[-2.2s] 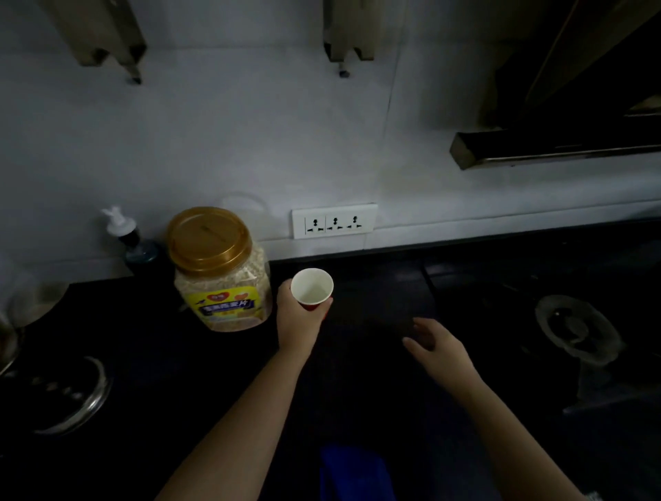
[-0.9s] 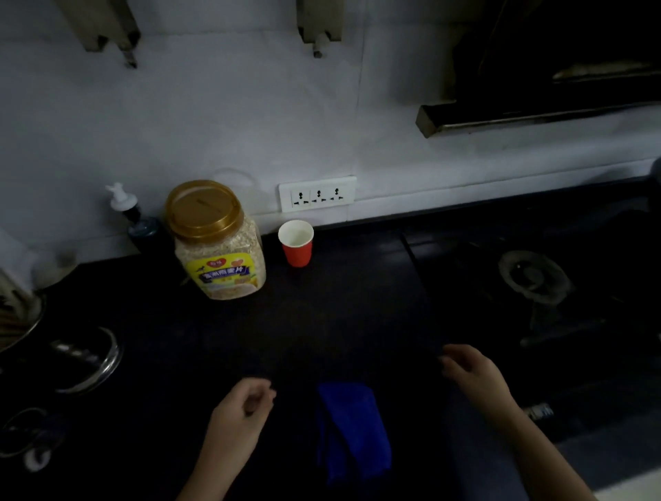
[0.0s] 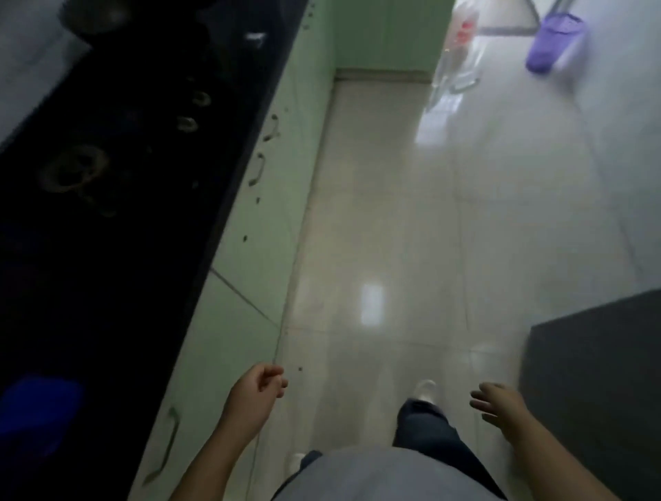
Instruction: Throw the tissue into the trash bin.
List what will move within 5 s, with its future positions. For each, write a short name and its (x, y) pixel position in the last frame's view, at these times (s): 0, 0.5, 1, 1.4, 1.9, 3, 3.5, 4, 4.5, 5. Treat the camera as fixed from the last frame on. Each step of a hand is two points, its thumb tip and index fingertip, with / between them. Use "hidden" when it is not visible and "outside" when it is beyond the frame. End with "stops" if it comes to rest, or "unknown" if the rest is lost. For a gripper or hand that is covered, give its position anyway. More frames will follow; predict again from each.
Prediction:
left hand: (275, 382)/(282, 376) (400, 256)/(401, 257) (378, 131)/(381, 134) (421, 33)/(423, 33) outside outside outside outside outside outside
right hand: (481, 390)/(478, 392) (592, 312)/(586, 320) (500, 121)/(494, 130) (512, 56)/(506, 68) outside outside outside outside outside outside

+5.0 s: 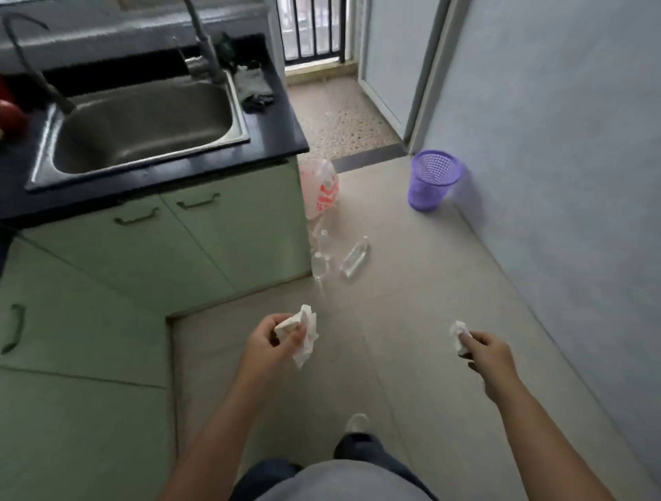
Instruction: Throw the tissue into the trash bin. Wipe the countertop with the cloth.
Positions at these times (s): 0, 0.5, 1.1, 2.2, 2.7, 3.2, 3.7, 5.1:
large crumpled white tissue: (299, 333) (379, 284) (432, 214) (400, 159) (423, 168) (423, 180) (423, 180) hidden
small crumpled white tissue: (460, 338) (567, 391) (587, 208) (486, 107) hidden hidden hidden hidden
left hand: (306, 324)/(304, 322) (432, 266)/(432, 266) (488, 162)/(489, 158) (446, 71)/(443, 73) (456, 86)/(456, 86) (453, 102)/(442, 112) (435, 97)/(428, 103) (601, 401)/(599, 393)
right hand: (458, 331)/(456, 337) (574, 389)/(568, 390) (591, 196)/(592, 203) (492, 99)/(488, 102) (506, 105)/(503, 112) (508, 108)/(505, 114) (484, 79)/(485, 79) (424, 282)/(424, 287)

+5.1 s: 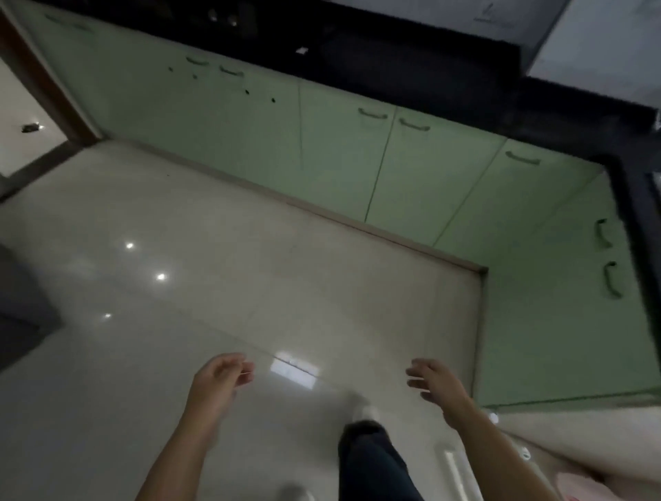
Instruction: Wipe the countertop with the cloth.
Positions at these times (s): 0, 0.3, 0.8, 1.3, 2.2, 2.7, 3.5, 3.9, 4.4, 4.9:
blue cloth: hidden hidden hidden outside outside outside outside outside (32, 56) (17, 96)
left hand: (241, 364)/(250, 360) (249, 273)/(255, 270) (161, 221)/(167, 225) (96, 158)/(101, 164) outside outside outside outside (68, 8)/(69, 12) (101, 38)/(101, 41)
right hand: (415, 365)/(410, 365) (404, 283)/(402, 284) (302, 186)/(301, 190) (198, 103)/(198, 107) outside/(85, 2) outside outside outside (28, 36)/(34, 46) (14, 77)/(17, 88)

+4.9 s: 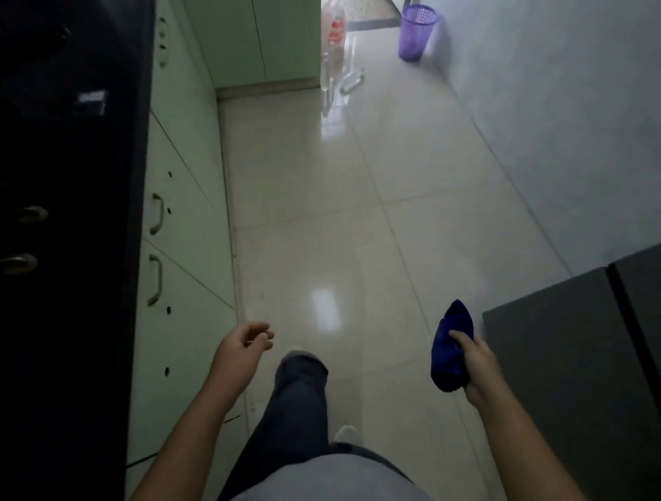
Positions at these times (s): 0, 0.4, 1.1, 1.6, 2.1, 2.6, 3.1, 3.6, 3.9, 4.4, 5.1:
blue cloth: (451, 347) (350, 187) (367, 42) outside outside outside outside (98, 0) outside outside (97, 5)
left hand: (263, 334)/(271, 327) (226, 205)/(233, 204) (265, 26)/(269, 22) outside outside outside outside outside outside outside outside/(88, 3)
right hand: (449, 332)/(451, 327) (340, 166)/(342, 166) (361, 19)/(361, 26) outside outside outside outside outside outside outside outside

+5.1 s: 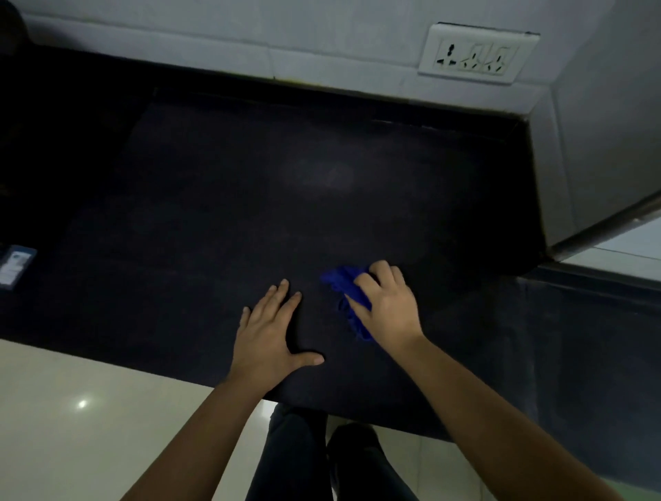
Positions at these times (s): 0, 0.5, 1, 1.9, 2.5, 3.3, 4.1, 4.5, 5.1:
blue cloth: (350, 293) (392, 271) (396, 274) (346, 258) (294, 312) (286, 281) (371, 335) (326, 338) (487, 349)
left hand: (325, 352)/(298, 284) (324, 351)/(297, 284) (324, 351)/(297, 284) (287, 360)/(257, 292) (285, 350)/(256, 288) (186, 363)/(192, 296) (203, 371)/(203, 295) (221, 381)/(212, 302) (335, 388)/(331, 345)
right hand: (353, 297)/(361, 285) (396, 267)/(401, 259) (400, 280)/(408, 269) (353, 271)/(358, 253) (304, 329)/(299, 303) (284, 298)/(300, 280) (358, 352)/(379, 337) (324, 359)/(339, 338) (481, 361)/(502, 352)

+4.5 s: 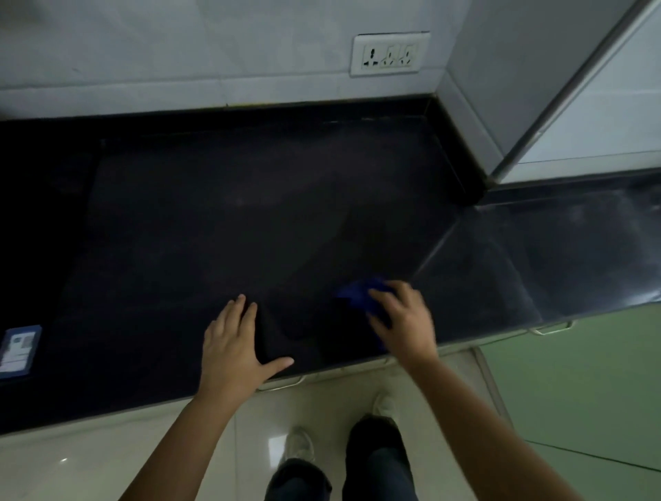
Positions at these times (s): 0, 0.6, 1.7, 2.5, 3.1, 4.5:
blue cloth: (365, 296) (479, 260) (342, 224) (425, 175) (426, 199) (332, 172)
left hand: (298, 360)/(253, 307) (389, 330)/(371, 301) (313, 235)/(297, 221) (308, 229)/(301, 216) (301, 225)/(300, 208) (234, 268)/(235, 256)
right hand: (371, 312)/(374, 293) (480, 269)/(490, 259) (344, 250)/(349, 223) (420, 183)/(437, 171) (412, 217)/(430, 205) (332, 185)/(347, 169)

